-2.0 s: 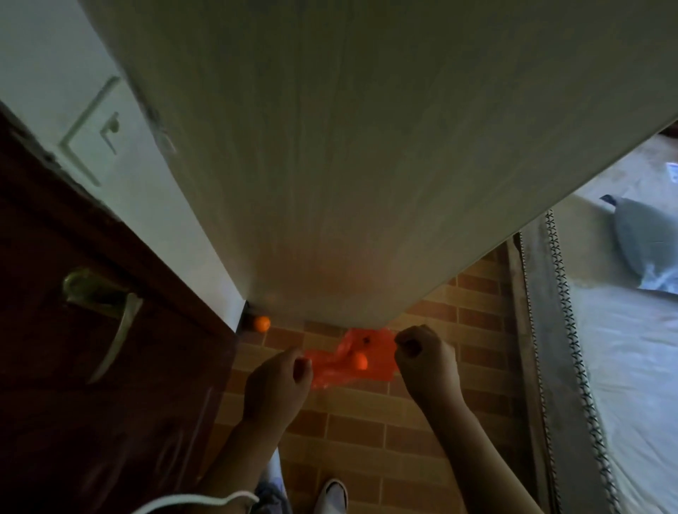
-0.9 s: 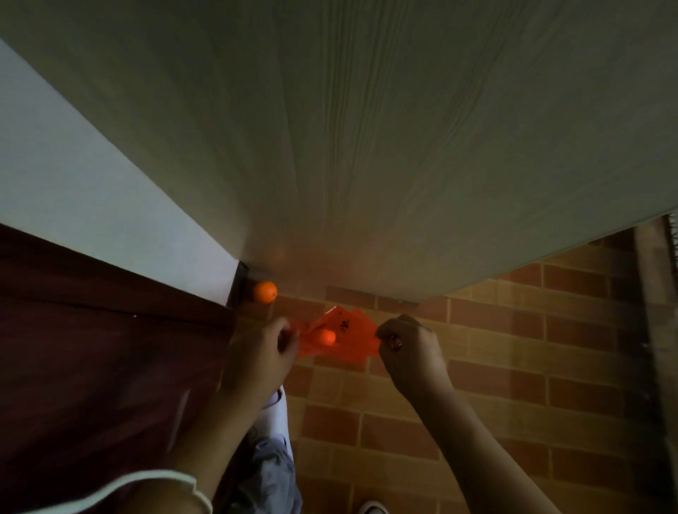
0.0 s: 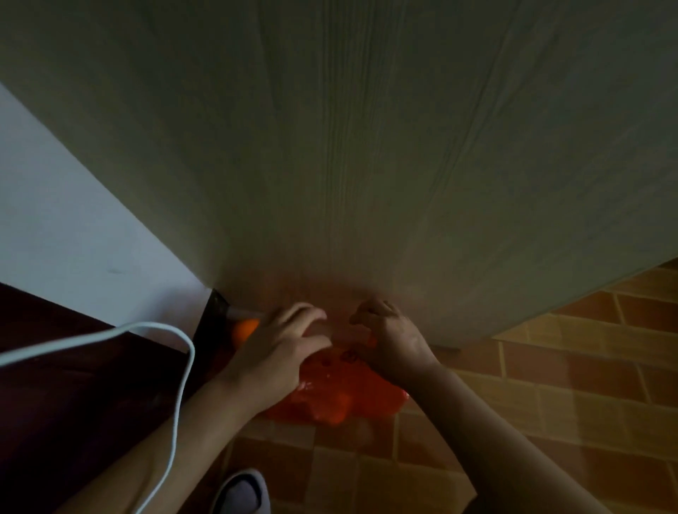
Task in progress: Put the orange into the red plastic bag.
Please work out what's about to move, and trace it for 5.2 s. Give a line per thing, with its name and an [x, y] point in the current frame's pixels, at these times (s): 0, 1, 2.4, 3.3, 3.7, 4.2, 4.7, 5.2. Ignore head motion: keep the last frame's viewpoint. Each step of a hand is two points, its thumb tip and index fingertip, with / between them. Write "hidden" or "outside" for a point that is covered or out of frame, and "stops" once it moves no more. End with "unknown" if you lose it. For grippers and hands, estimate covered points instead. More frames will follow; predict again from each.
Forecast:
red plastic bag: [339, 390] [335, 434] [337, 387] [342, 401] [351, 400] [346, 405] [334, 410] [333, 410]
left hand: [293, 350]/[329, 337] [290, 450]/[290, 444] [296, 432]/[283, 363] [307, 438]/[303, 374] [339, 449]/[348, 409] [324, 468]/[315, 459] [310, 464]/[320, 400] [317, 435]/[320, 386]
right hand: [352, 349]/[352, 324] [339, 339]/[345, 296] [393, 409]/[384, 350] [391, 404]/[368, 359] [361, 415]/[332, 383] [391, 383]/[376, 351] [353, 403]/[328, 378] [366, 413]/[344, 382]

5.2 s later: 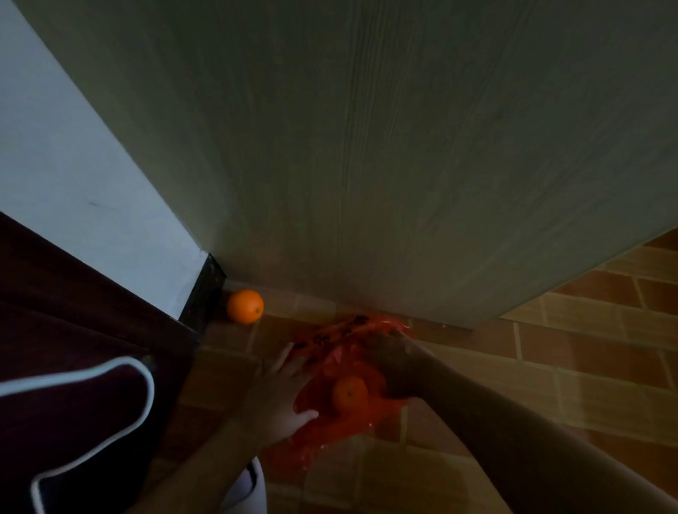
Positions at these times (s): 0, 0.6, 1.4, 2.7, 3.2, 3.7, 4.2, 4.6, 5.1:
red plastic bag: [339, 387] [323, 388] [353, 384] [364, 351] [410, 329] outside hidden hidden hidden
orange: [245, 306] [250, 307] [336, 388] [323, 381] [450, 341] outside hidden hidden hidden
left hand: [322, 412]/[324, 361] [256, 331]/[256, 293] [335, 411]/[339, 364] [330, 324]/[327, 329] [384, 304]/[389, 296] [657, 238]/[636, 241] unknown
right hand: [375, 391]/[351, 358] [362, 361]/[358, 336] [374, 351]/[362, 343] [372, 307]/[374, 306] [440, 291]/[439, 289] outside unknown

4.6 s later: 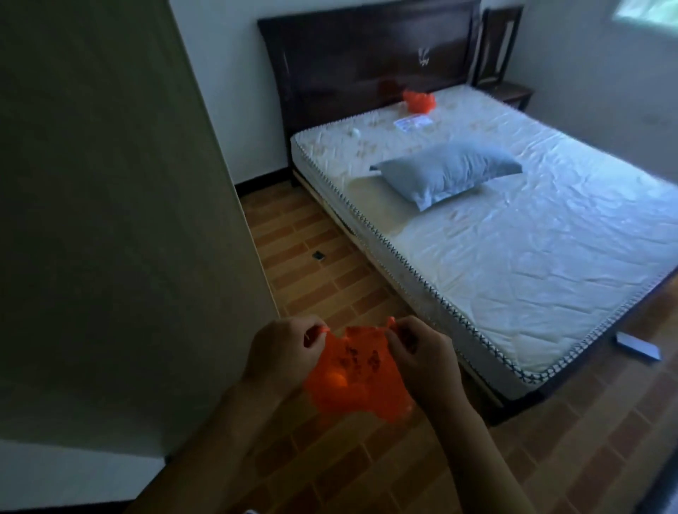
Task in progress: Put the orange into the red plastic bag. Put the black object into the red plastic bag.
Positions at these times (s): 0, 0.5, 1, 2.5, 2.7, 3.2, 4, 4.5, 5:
red plastic bag: [358, 373] [381, 327] [368, 283] [368, 146] [358, 147] [328, 134] [295, 134] [284, 161] [284, 207]
left hand: [326, 332]/[328, 329] [324, 270]/[327, 267] [329, 227]/[330, 227] [345, 112]/[340, 115] [330, 122]/[328, 124] [292, 119]/[291, 122] [270, 130]/[269, 130] [272, 168]/[269, 168] [273, 212]/[272, 210]
right hand: [385, 337]/[385, 334] [427, 269]/[431, 274] [412, 206]/[411, 207] [376, 138]/[379, 144] [364, 130]/[367, 136] [333, 96]/[333, 101] [303, 116]/[304, 119] [296, 152]/[297, 153] [291, 195]/[292, 195]

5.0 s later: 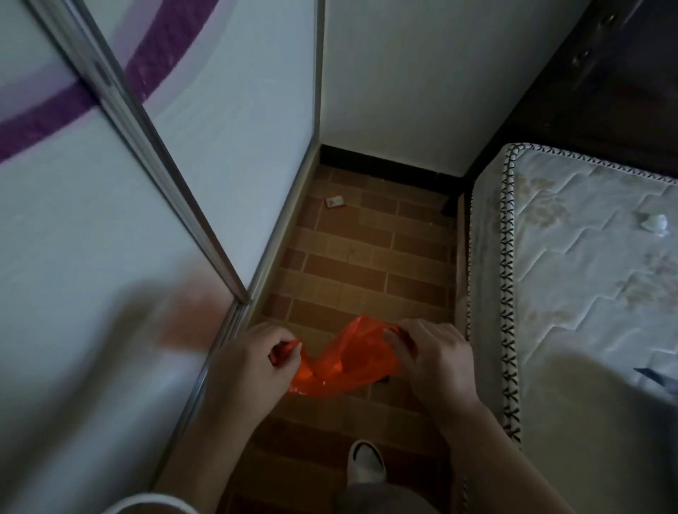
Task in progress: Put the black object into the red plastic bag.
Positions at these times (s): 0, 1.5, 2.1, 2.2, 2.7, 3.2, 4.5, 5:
red plastic bag: [341, 360] [324, 382] [331, 380] [332, 383] [324, 394] [318, 383] [325, 392] [323, 393]
left hand: [300, 353]/[296, 349] [308, 403]/[315, 374] [311, 400]/[330, 369] [313, 399]/[332, 373] [296, 400]/[305, 393] [294, 412]/[292, 396] [306, 395]/[301, 395] [287, 399]/[299, 384]
right hand: [392, 334]/[397, 330] [338, 399]/[337, 368] [344, 405]/[338, 394] [336, 415]/[333, 405] [349, 396]/[336, 376] [353, 362]/[345, 357] [371, 377]/[379, 354] [371, 382]/[371, 363]

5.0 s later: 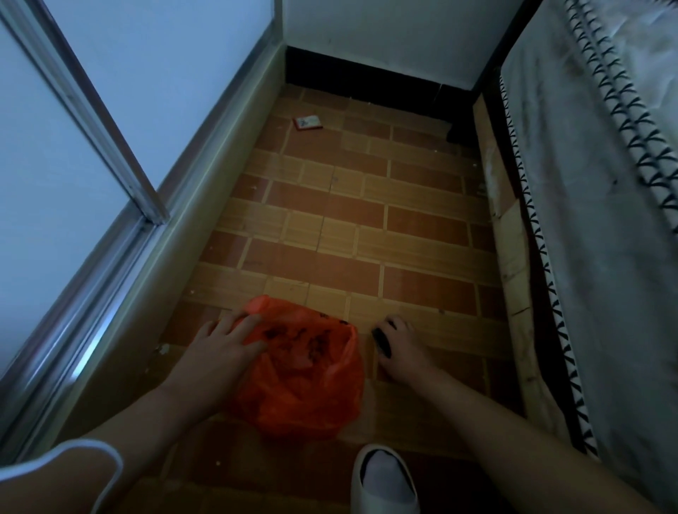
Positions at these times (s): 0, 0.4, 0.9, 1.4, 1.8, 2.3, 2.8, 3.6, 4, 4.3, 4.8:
red plastic bag: [302, 368] [282, 379] [291, 370] [299, 314] [326, 283] [291, 273] [287, 255] hidden hidden hidden outside
small black box: [382, 341] [303, 344] [284, 369] [284, 327] [312, 268] [283, 270] [270, 243] hidden hidden hidden hidden
left hand: [235, 381]/[258, 355] [232, 357]/[263, 321] [253, 325]/[253, 306] [270, 225]/[263, 239] [267, 231]/[262, 239] [230, 194]/[238, 181] [231, 195]/[236, 182] unknown
right hand: [379, 350]/[376, 322] [299, 364]/[297, 317] [345, 347]/[346, 334] [395, 238]/[389, 228] [422, 231]/[420, 231] [390, 227]/[389, 213] [386, 206]/[384, 193] unknown

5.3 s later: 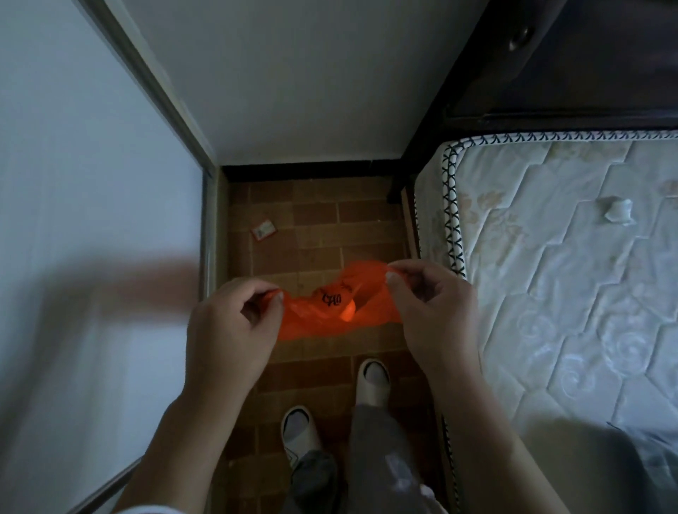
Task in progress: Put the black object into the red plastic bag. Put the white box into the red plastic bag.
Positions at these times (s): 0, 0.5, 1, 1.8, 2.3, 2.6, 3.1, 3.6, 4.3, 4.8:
red plastic bag: [334, 305] [362, 245] [360, 219] [328, 204] [321, 219] [325, 223] [324, 224] [306, 234] [318, 248] [321, 245]
small black box: hidden hidden hidden hidden hidden [314, 222] [312, 236] stops
left hand: [282, 298]/[280, 287] [323, 242]/[318, 236] [326, 219]/[324, 215] [303, 208]/[303, 206] [298, 210]/[294, 217] [294, 217]/[296, 213] [319, 228]/[313, 224] [317, 255]/[320, 240] [314, 259]/[319, 250] [320, 252]/[314, 260]
right hand: [392, 273]/[389, 268] [399, 229]/[396, 225] [392, 204]/[387, 200] [353, 194]/[349, 191] [340, 207]/[338, 204] [348, 189]/[343, 186] [330, 210]/[331, 183] [315, 231]/[316, 216] [351, 252]/[340, 255] [343, 213]/[347, 210]

